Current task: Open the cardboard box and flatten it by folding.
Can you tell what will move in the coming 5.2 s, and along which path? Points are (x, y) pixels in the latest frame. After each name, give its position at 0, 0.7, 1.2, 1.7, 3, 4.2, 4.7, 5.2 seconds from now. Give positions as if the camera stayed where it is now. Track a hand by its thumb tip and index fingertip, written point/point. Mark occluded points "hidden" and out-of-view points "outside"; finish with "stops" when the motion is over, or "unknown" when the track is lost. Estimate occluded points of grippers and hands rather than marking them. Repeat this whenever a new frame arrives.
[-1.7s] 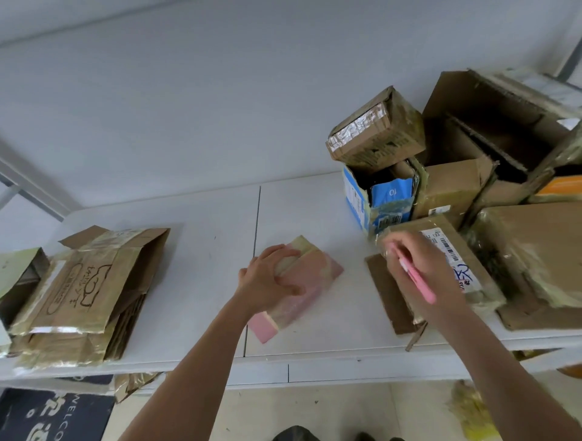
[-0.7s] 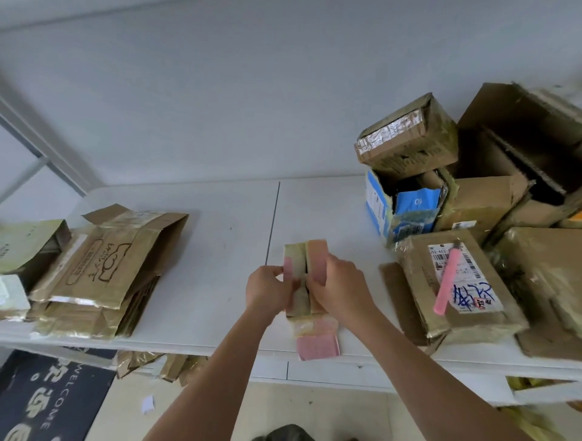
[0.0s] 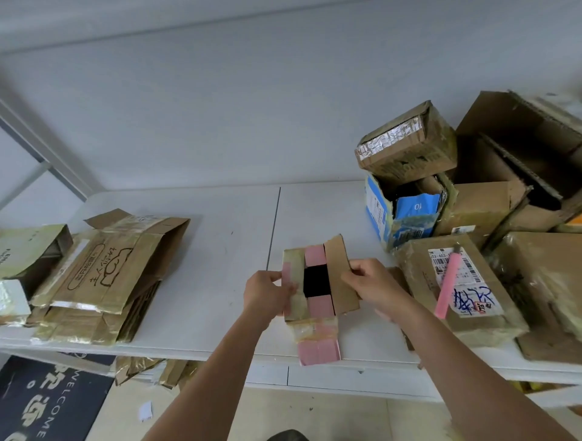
pink taped cardboard box: (314, 296) (320, 298) (326, 285) (303, 271) (244, 277) (47, 262) (22, 255) (6, 251)
left hand: (293, 283)/(288, 275) (311, 282)/(292, 261) (297, 261)/(302, 276) (283, 273)/(258, 236) (193, 270)/(188, 251) outside/(16, 268) outside (80, 258)/(90, 248)
right hand: (340, 273)/(338, 283) (327, 298)/(340, 262) (339, 257)/(343, 221) (341, 255)/(337, 232) (275, 274)/(261, 250) (38, 286)/(48, 281) (19, 269)/(6, 254) (134, 268)/(131, 242)

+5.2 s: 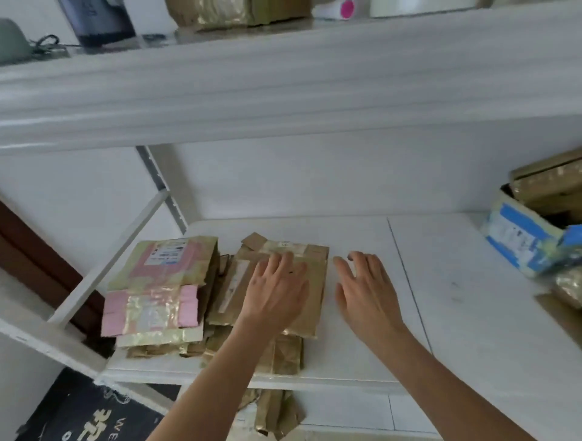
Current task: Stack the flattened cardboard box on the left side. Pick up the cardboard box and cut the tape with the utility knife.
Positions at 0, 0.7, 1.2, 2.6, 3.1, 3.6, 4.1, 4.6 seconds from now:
small brown cardboard box: (550, 182) (550, 182) (550, 193) (463, 309) (487, 316) (486, 323) (500, 324) (522, 326)
left hand: (303, 280)/(297, 270) (553, 289)/(544, 279) (571, 218)/(553, 211) (510, 324)/(498, 302) (498, 298)/(501, 322) (525, 311)/(512, 332) (547, 307)/(541, 326) (563, 310)/(565, 328)
right hand: (345, 291)/(342, 265) outside outside (559, 316)/(541, 295) (577, 301)/(556, 267) outside outside outside/(581, 281)

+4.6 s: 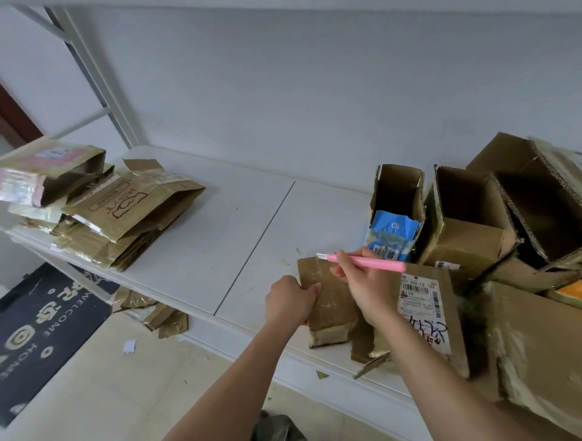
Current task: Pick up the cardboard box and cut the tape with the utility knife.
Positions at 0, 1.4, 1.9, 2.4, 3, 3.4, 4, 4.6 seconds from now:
pink utility knife: (366, 262) (346, 282) (366, 319) (404, 335) (391, 284) (401, 308) (395, 304) (393, 316)
small brown cardboard box: (327, 300) (325, 301) (326, 301) (327, 300) (308, 307) (310, 302) (307, 291) (305, 294)
left hand: (318, 282)/(303, 296) (315, 285)/(304, 297) (314, 285)/(304, 297) (308, 288)/(300, 300) (284, 284)/(270, 262) (299, 290)/(283, 260) (319, 298)/(314, 266) (319, 302)/(315, 270)
right hand: (338, 253)/(339, 260) (327, 267)/(337, 277) (339, 297)/(351, 313) (360, 300)/(370, 319) (364, 252)/(360, 264) (374, 274)/(368, 287) (367, 277)/(364, 287) (359, 287)/(361, 303)

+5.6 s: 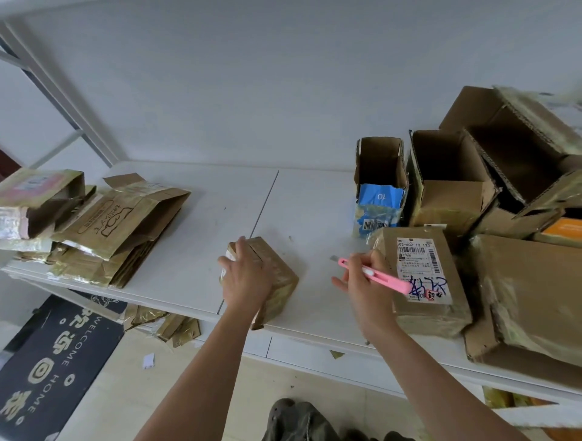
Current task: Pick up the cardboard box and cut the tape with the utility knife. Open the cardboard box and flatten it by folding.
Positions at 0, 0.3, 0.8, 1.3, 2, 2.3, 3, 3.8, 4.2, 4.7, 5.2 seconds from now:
pink utility knife: (374, 275) (338, 283) (329, 271) (324, 273) (332, 294) (365, 270) (416, 266) stops
small brown cardboard box: (262, 280) (262, 275) (258, 278) (258, 278) (258, 278) (276, 279) (290, 283) (272, 284) (275, 283) (282, 280) (279, 282)
left hand: (263, 260)/(245, 239) (256, 266)/(223, 250) (263, 269)/(253, 248) (271, 280)/(253, 248) (270, 280)/(253, 248) (285, 281)/(275, 250) (299, 285)/(247, 251) (260, 281)/(244, 269) (261, 281)/(244, 268) (263, 279)/(251, 262) (261, 278)/(248, 262)
right hand: (351, 254)/(353, 266) (317, 264)/(320, 274) (309, 251)/(310, 261) (304, 254)/(307, 263) (304, 277)/(311, 288) (337, 244)/(343, 246) (308, 268)/(300, 247) (271, 273)/(283, 259) (280, 255)/(287, 261) (294, 246)/(297, 257) (264, 250)/(273, 248)

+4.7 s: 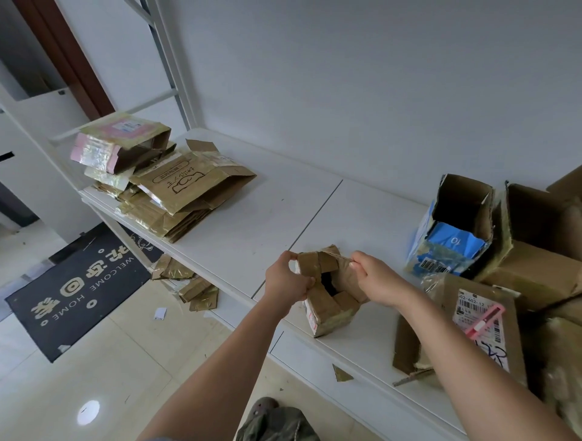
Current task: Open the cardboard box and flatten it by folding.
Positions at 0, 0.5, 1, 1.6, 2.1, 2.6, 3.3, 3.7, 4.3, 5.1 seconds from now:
small brown cardboard box: (328, 289) (324, 290) (325, 290) (325, 285) (330, 288) (331, 283) (332, 281) (323, 283) (316, 287) (326, 264)
left hand: (309, 281)/(301, 260) (308, 280)/(298, 260) (307, 280)/(301, 260) (309, 276)/(297, 258) (329, 274)/(304, 258) (305, 274)/(317, 266) (320, 257)/(286, 241) (305, 276)/(280, 258) (269, 282)/(283, 281) (299, 252)/(290, 244)
right hand: (350, 261)/(352, 272) (319, 254)/(327, 255) (339, 258)/(336, 262) (339, 281)/(342, 261) (341, 293)/(347, 266) (347, 289)/(356, 261) (368, 274)/(367, 284) (361, 278)/(362, 286) (360, 299)/(346, 290) (357, 267)/(359, 256)

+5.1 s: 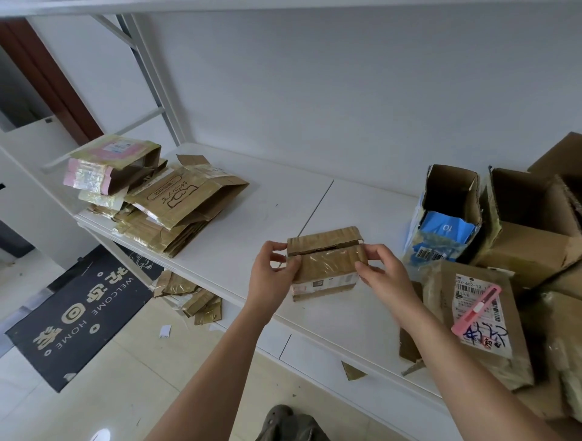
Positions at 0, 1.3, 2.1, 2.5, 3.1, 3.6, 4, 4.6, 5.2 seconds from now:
small brown cardboard box: (325, 262) (331, 280) (322, 276) (324, 273) (342, 258) (310, 278) (306, 291) (301, 282) (154, 175)
left hand: (297, 253)/(288, 246) (326, 276)/(304, 268) (293, 280)/(278, 272) (290, 280)/(293, 273) (291, 266)/(295, 256) (270, 278)/(271, 276) (297, 302)/(293, 278) (265, 276)/(261, 263) (129, 190)/(106, 176)
right hand: (355, 262)/(355, 251) (338, 288)/(356, 268) (360, 298)/(342, 272) (365, 269)/(361, 254) (358, 244)/(369, 241) (351, 270)/(341, 248) (312, 305)/(310, 285) (309, 299)/(313, 274) (180, 194)/(186, 176)

